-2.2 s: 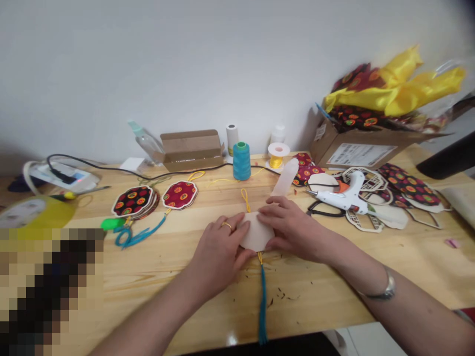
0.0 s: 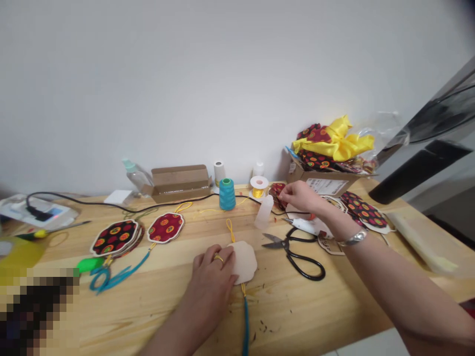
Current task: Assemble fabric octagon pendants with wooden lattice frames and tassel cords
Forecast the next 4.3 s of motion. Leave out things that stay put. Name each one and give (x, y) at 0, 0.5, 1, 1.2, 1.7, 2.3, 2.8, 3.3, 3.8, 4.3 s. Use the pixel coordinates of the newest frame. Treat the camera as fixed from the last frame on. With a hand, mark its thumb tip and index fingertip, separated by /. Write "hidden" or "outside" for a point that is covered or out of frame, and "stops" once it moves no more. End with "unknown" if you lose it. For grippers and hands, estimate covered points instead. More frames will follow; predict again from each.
black patterned fabric octagon: hidden hidden (237, 264) (209, 266) (216, 250) (216, 246) (223, 255) (207, 245) (238, 262) (241, 265)
red patterned fabric octagon: (281, 198) (294, 179) (244, 267) (234, 273) (240, 266) (299, 192) (287, 207) stops
black patterned fabric octagon: hidden hidden hidden hidden hidden hidden (248, 250) (302, 208) stops
left hand: (226, 270)/(237, 257) (226, 270)/(237, 255) (216, 256)/(254, 258) (222, 269)/(233, 260) (220, 257)/(234, 251) (207, 245)/(219, 238) (212, 249)/(228, 243) (207, 245)/(213, 240) (228, 247)/(226, 254) (224, 248)/(226, 251)
right hand: (279, 196)/(283, 203) (302, 175)/(305, 182) (246, 287)/(248, 301) (241, 268)/(236, 276) (243, 258)/(238, 242) (311, 199)/(312, 184) (251, 245)/(253, 249) unknown

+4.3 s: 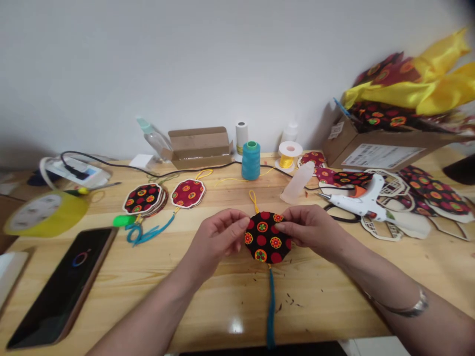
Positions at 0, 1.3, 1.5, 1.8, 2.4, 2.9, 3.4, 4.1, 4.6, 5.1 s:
black patterned fabric octagon: (267, 237) (266, 228) (268, 227) (268, 229) (267, 236) (266, 237) (266, 236) (260, 253) (228, 225) (220, 225)
left hand: (249, 218)/(250, 221) (253, 223)/(249, 232) (255, 228)/(250, 236) (254, 230)/(251, 241) (251, 236)/(246, 249) (249, 239)/(244, 249) (248, 237)/(246, 248) (260, 236)/(254, 211) (219, 205)/(223, 202) (252, 228)/(249, 201)
right hand: (273, 226)/(282, 233) (275, 217)/(282, 225) (276, 214)/(282, 222) (279, 219)/(277, 218) (281, 224)/(284, 215) (279, 226)/(282, 219) (280, 226)/(282, 218) (273, 245)/(283, 234) (295, 190)/(318, 167) (293, 193)/(294, 185)

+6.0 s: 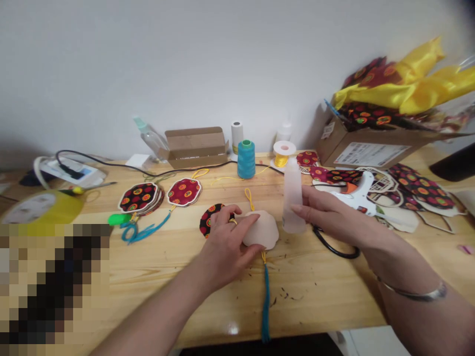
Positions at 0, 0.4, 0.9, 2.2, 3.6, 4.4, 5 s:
translucent plastic glue bottle: (293, 197) (309, 188) (303, 205) (270, 207) (290, 195) (288, 196) (292, 194)
left hand: (259, 242)/(256, 216) (257, 242)/(256, 216) (257, 242)/(256, 217) (271, 253)/(273, 255) (281, 270)/(268, 243) stops
right hand: (290, 207)/(282, 202) (305, 196)/(296, 191) (303, 214)/(298, 214) (275, 238)/(257, 234) (274, 204)/(285, 200) (272, 205)/(283, 201) (277, 202)/(287, 198)

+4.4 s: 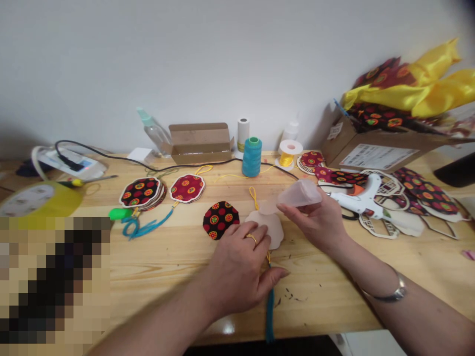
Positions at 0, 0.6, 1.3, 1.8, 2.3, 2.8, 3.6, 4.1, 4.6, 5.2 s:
translucent plastic glue bottle: (295, 196) (300, 194) (297, 196) (287, 202) (291, 200) (297, 196) (305, 195) (306, 196) (304, 203) (301, 208)
right hand: (279, 204)/(290, 200) (284, 201)/(294, 197) (282, 205)/(290, 201) (272, 210)/(283, 206) (275, 208)/(285, 206) (281, 204)/(290, 202) (291, 201)/(298, 202) (294, 204)/(300, 206) (291, 212)/(300, 214) (291, 219)/(299, 221)

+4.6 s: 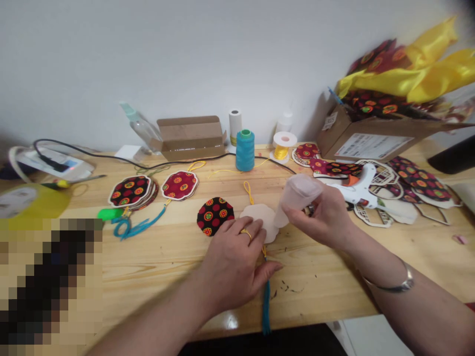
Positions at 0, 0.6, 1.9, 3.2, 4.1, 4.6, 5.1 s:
translucent plastic glue bottle: (298, 196) (295, 201) (290, 188) (278, 200) (278, 201) (281, 196) (277, 201)
left hand: (279, 263)/(268, 233) (279, 261)/(268, 232) (279, 263)/(268, 232) (232, 222)/(229, 198) (235, 227)/(231, 201) (237, 225)/(231, 201) (231, 224)/(229, 200)
right hand: (285, 205)/(293, 207) (284, 212)/(293, 214) (274, 197)/(282, 192) (263, 214)/(271, 207) (262, 214)/(271, 208) (264, 206)/(274, 201) (262, 212)/(272, 206)

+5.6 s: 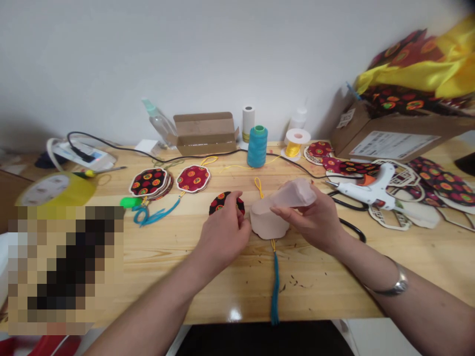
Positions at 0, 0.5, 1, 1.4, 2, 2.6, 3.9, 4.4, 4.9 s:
translucent plastic glue bottle: (289, 197) (291, 199) (288, 201) (288, 203) (290, 206) (290, 203) (304, 209) (300, 213) (299, 213)
left hand: (245, 216)/(241, 194) (242, 214)/(239, 193) (245, 213)/(240, 194) (245, 213)/(240, 193) (245, 214)/(240, 194) (246, 214)/(241, 194) (249, 219)/(244, 195) (255, 231)/(250, 197) (256, 231)/(251, 198)
right hand: (273, 207)/(282, 204) (276, 213)/(283, 208) (273, 215)/(281, 208) (273, 217)/(280, 210) (276, 222)/(283, 215) (276, 219)/(284, 209) (289, 227)/(292, 214) (285, 230)/(289, 218) (285, 229)/(287, 218)

